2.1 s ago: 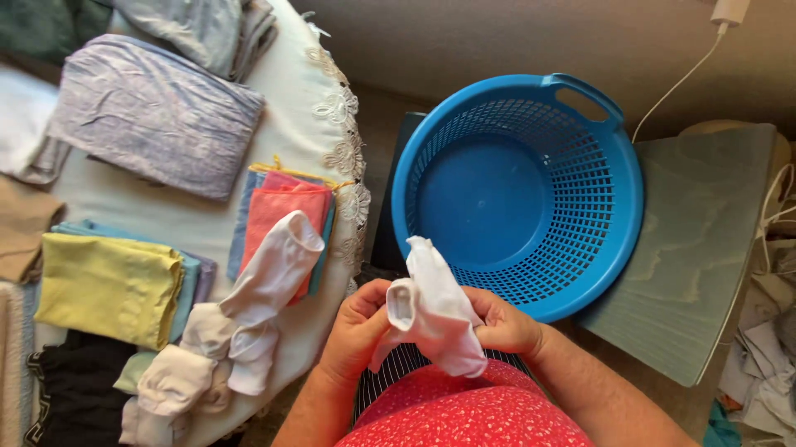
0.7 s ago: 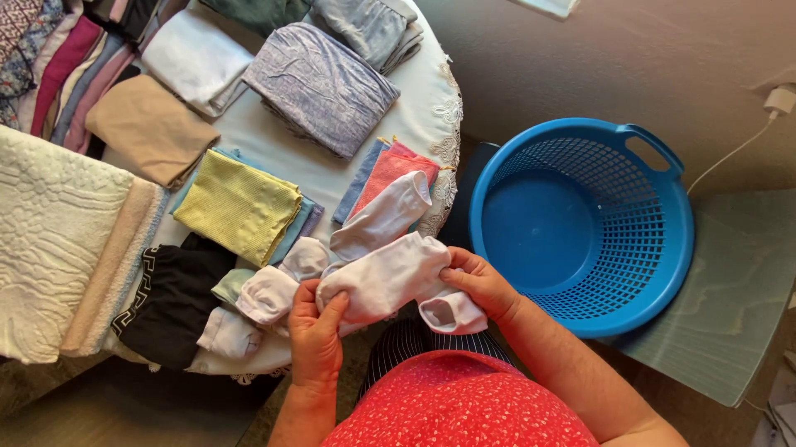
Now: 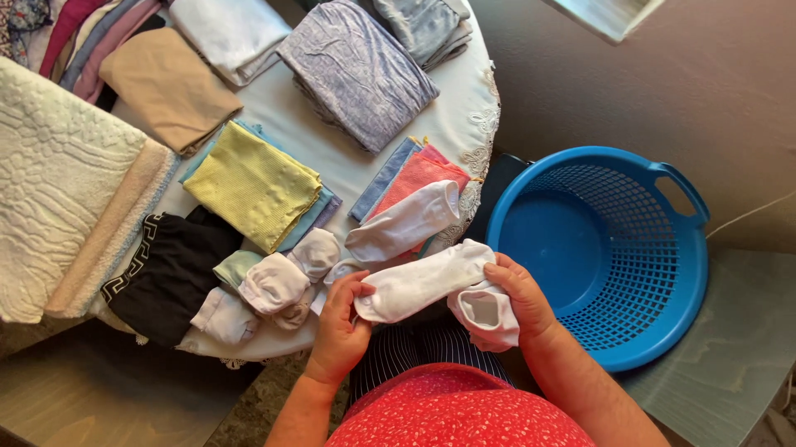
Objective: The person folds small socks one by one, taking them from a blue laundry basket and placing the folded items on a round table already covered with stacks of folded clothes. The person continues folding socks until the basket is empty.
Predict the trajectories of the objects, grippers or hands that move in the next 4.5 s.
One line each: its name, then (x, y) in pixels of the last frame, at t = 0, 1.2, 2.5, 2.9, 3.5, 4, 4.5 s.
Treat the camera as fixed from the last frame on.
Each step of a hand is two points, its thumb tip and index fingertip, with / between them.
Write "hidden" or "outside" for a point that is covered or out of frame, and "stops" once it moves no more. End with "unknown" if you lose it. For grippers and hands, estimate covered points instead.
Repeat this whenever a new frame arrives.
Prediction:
white ankle sock: (423, 282) (415, 246) (409, 239) stops
white ankle sock: (485, 315) (469, 284) (478, 310) (475, 306) (444, 286) (428, 266) (413, 251)
white ankle sock: (488, 319) (469, 286) (491, 350) (488, 349) (483, 281) (485, 286) (474, 265)
left hand: (367, 315)/(373, 290) (358, 255)/(358, 248) (441, 281)/(444, 283) (440, 268)/(445, 276) (429, 256)/(432, 263) (381, 284)/(379, 278) (381, 261)/(370, 259)
right hand: (484, 269)/(476, 265) (473, 251)/(475, 237) (490, 294)/(475, 288) (477, 297)/(470, 288) (466, 282)/(455, 273) (487, 259)/(491, 254) (466, 241)/(471, 236)

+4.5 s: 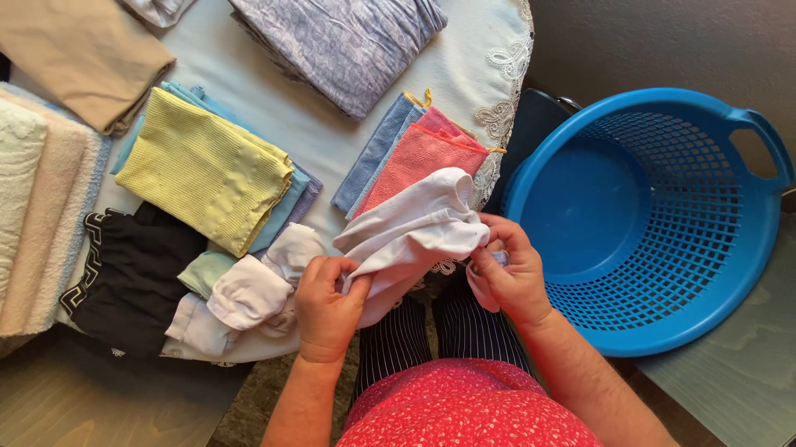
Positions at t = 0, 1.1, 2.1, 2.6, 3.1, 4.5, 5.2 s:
white ankle sock: (408, 236) (447, 288) (381, 446) outside outside (280, 418) (278, 412)
white ankle sock: (408, 261) (440, 316) outside outside outside outside (270, 441)
white ankle sock: (485, 281) (489, 367) outside outside outside outside outside
left hand: (370, 272)/(356, 272) (432, 359)/(414, 325) outside outside outside outside outside
right hand: (475, 249)/(481, 241) (453, 379)/(469, 368) outside outside outside outside (341, 410)/(334, 371)

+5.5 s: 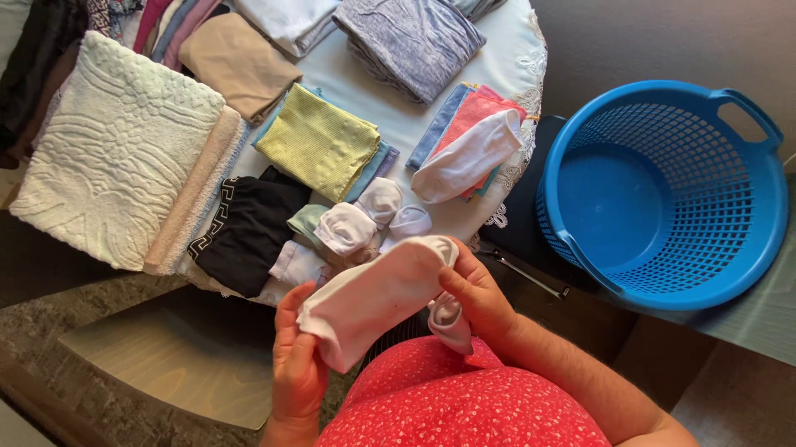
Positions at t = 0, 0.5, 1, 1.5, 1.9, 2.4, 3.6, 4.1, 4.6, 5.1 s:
white ankle sock: (373, 299) (391, 319) (438, 314) (460, 286) (479, 249) (475, 238) (530, 230) (460, 282) (437, 280) (412, 250)
white ankle sock: (376, 304) (394, 324) (439, 320) (460, 292) (480, 254) (476, 243) (530, 236) (460, 283) (437, 283) (415, 253)
white ankle sock: (450, 323) (476, 323) (533, 321) (565, 296) (599, 190) (554, 262) (620, 252) (503, 228) (476, 224) (464, 148)
left hand: (316, 328)/(309, 286) (351, 338)/(349, 321) (380, 321)/(373, 318) (409, 311)/(398, 274) (414, 304)/(417, 295) (413, 286)/(409, 281) (452, 236)/(451, 235) (444, 239)/(446, 239) (419, 229)/(422, 237) (370, 205)/(380, 222)
right hand: (438, 271)/(431, 236) (443, 265)/(438, 259) (513, 270)/(505, 263) (531, 255)/(517, 236) (562, 239)/(573, 237) (555, 228)/(551, 210) (595, 242)/(613, 254) (559, 220)/(561, 216) (541, 202)/(537, 206) (531, 145)/(534, 143)

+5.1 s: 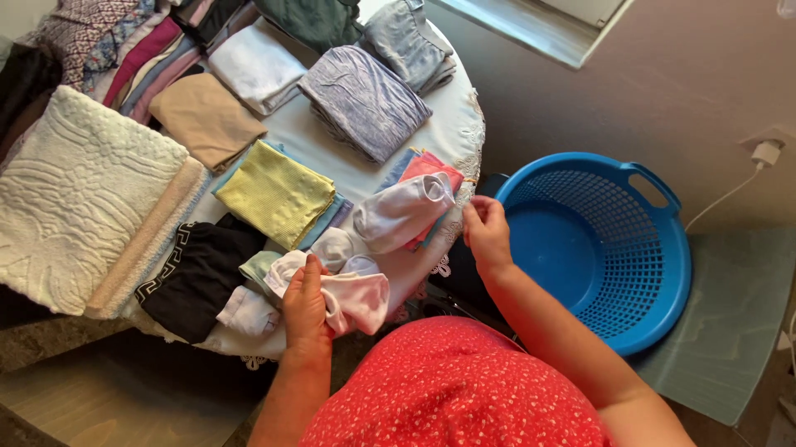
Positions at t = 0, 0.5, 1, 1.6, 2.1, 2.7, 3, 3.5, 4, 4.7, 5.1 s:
white ankle sock: (400, 220) (400, 220) (400, 220) (400, 220) (400, 220) (400, 220) (400, 216) (389, 231) (376, 250) (393, 275) (388, 282)
white ankle sock: (351, 302) (386, 269) (379, 273) (380, 296) (393, 308) (332, 248) (346, 247) (327, 253) stops
white ankle sock: (353, 304) (386, 272) (379, 275) (380, 299) (393, 310) (332, 248) (346, 247) (327, 253) stops
white ankle sock: (403, 207) (403, 207) (403, 207) (403, 207) (403, 207) (403, 207) (401, 210) (389, 229) (378, 248) (393, 273) (387, 280)
left hand: (314, 258)/(324, 274) (362, 259)/(359, 255) (362, 276)/(361, 271) (355, 280)/(363, 287) (368, 285)/(373, 289) (329, 247)/(317, 250) (358, 242)/(342, 238) (383, 234)/(380, 230) (362, 255)/(351, 249) (371, 261)/(374, 245) (367, 260)/(374, 250)
right hand: (462, 208)/(466, 205) (388, 279)/(393, 278) (391, 277)/(399, 272) (389, 274)/(396, 277) (395, 272)/(397, 276) (459, 189)/(467, 203) (432, 204)/(442, 201) (387, 249)/(392, 247) (394, 244)/(396, 245) (402, 251)/(398, 249) (390, 259)/(387, 262)

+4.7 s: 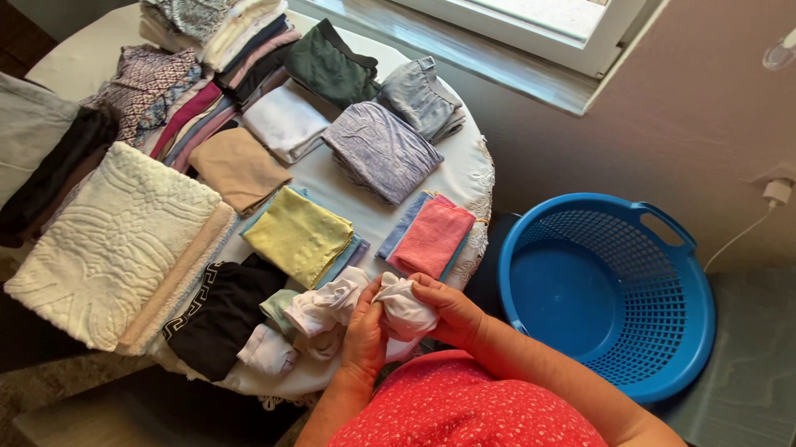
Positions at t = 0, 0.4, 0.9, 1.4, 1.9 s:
white ankle sock: (405, 309) (400, 316) (396, 328) (367, 341) (352, 269)
white ankle sock: (405, 307) (400, 314) (396, 328) (368, 341) (352, 269)
left hand: (384, 297)/(387, 281) (381, 295)/(388, 286) (388, 320)/(402, 314) (367, 326)/(372, 330) (351, 309)/(342, 283)
right hand: (414, 286)/(410, 284) (403, 293)/(400, 296) (403, 286)/(406, 289) (394, 361)/(390, 317) (368, 293)/(373, 278)

